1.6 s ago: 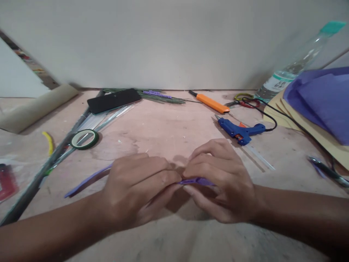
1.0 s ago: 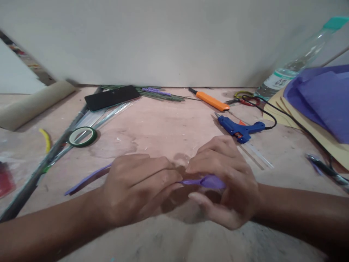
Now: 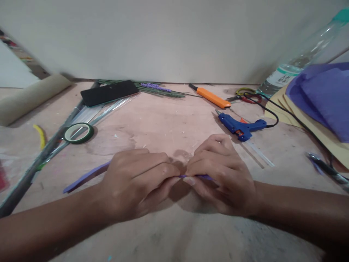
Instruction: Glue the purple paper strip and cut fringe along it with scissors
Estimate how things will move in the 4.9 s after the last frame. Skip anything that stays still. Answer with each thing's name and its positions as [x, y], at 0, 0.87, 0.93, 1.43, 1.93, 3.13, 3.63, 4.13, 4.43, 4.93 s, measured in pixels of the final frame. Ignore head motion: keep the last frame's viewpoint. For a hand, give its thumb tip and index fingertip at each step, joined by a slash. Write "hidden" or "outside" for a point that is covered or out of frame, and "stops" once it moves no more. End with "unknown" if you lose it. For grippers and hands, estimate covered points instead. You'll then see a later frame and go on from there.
purple paper strip: [106, 166] [118, 159] [122, 154] [132, 143] [138, 143] stops
blue hot glue gun: [239, 127] [239, 127] [239, 127] [238, 128] hidden [226, 206] [224, 203] [226, 204] stops
left hand: [177, 173]/[180, 176] [180, 187]/[171, 192] [180, 184]/[170, 188] [182, 180]/[169, 175] [179, 193]/[167, 186] [176, 201]/[162, 188] stops
right hand: [186, 176]/[191, 181] [208, 141]/[218, 153] [216, 134]/[219, 136] [250, 130]/[240, 121] unknown

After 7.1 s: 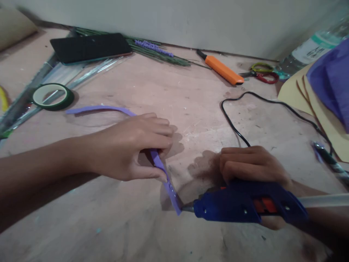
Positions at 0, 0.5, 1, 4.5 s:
purple paper strip: [132, 114] [125, 112] [101, 114] [102, 121]
blue hot glue gun: [246, 203] [273, 155] [256, 108] [256, 108]
left hand: [169, 173]/[154, 164] [173, 165]/[157, 163] [180, 148]/[177, 151] [179, 160]/[179, 163]
right hand: [233, 203]/[242, 193] [261, 160]/[250, 152] [230, 154]/[223, 118] unknown

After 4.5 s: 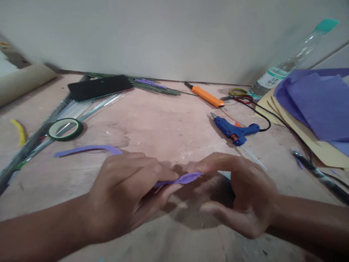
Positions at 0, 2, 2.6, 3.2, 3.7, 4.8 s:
purple paper strip: [117, 151] [129, 160] [127, 160] [124, 158] [117, 149] [113, 151]
left hand: [176, 177]/[178, 181] [179, 195]/[175, 209] [186, 194]/[173, 209] [179, 189]/[177, 199] [165, 181]/[174, 188] [176, 180]/[179, 190]

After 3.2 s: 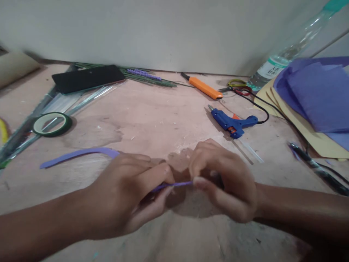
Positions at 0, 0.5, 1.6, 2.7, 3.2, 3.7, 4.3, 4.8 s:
purple paper strip: [113, 154] [104, 145] [100, 146] [40, 165] [11, 173] [17, 166] [18, 163] [38, 160]
red and yellow scissors: [233, 88] [233, 88] [233, 88] [233, 88] [243, 78] hidden [170, 148] [168, 153]
left hand: [173, 184]/[171, 194] [159, 176]/[167, 184] [170, 175]/[174, 185] [162, 151]/[155, 170] [139, 153]/[148, 162] [137, 138]/[144, 155] [136, 136]/[149, 155] [141, 148]/[154, 164]
right hand: [195, 181]/[201, 187] [205, 131]/[212, 149] [206, 134]/[213, 156] [235, 91]/[235, 84] [229, 86]/[230, 81] [228, 60]/[240, 76] [161, 170]/[184, 161] [156, 175]/[185, 166]

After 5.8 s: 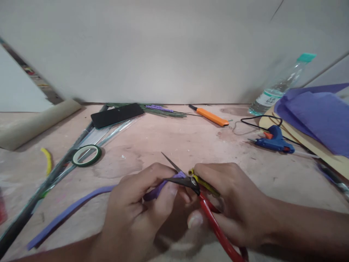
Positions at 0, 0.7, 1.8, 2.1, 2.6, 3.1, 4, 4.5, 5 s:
red and yellow scissors: [195, 184] [195, 184] [199, 172] [206, 145] [198, 188] [196, 190] [195, 192] [194, 194] [195, 195]
left hand: [175, 180]/[186, 191] [173, 177]/[187, 193] [174, 172]/[182, 189] [172, 161]/[175, 182] [166, 180]/[172, 198] [176, 190]/[183, 205] [175, 176]/[178, 195] [172, 179]/[170, 207] [173, 180]/[175, 202]
right hand: [186, 215]/[204, 202] [182, 215]/[208, 203] [184, 192]/[210, 194] [188, 158]/[211, 167] [186, 219]/[208, 199] [187, 205]/[210, 196] [180, 226]/[202, 218] [187, 222]/[200, 222] [178, 235]/[206, 231]

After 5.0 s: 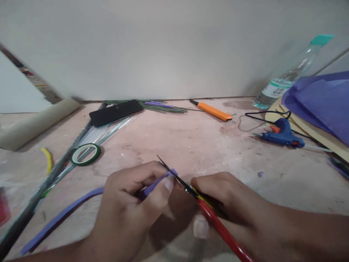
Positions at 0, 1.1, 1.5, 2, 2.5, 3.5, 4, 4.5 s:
left hand: [172, 179]/[175, 201] [174, 177]/[170, 209] [176, 177]/[175, 204] [172, 178]/[170, 206] [171, 171]/[171, 197] [171, 178]/[163, 213] [169, 176]/[161, 211] unknown
right hand: [176, 239]/[207, 233] [175, 234]/[204, 226] [179, 222]/[201, 221] [177, 223]/[194, 228] [176, 224]/[200, 227] [180, 225]/[207, 218] [177, 223]/[206, 215] [179, 218]/[204, 216]

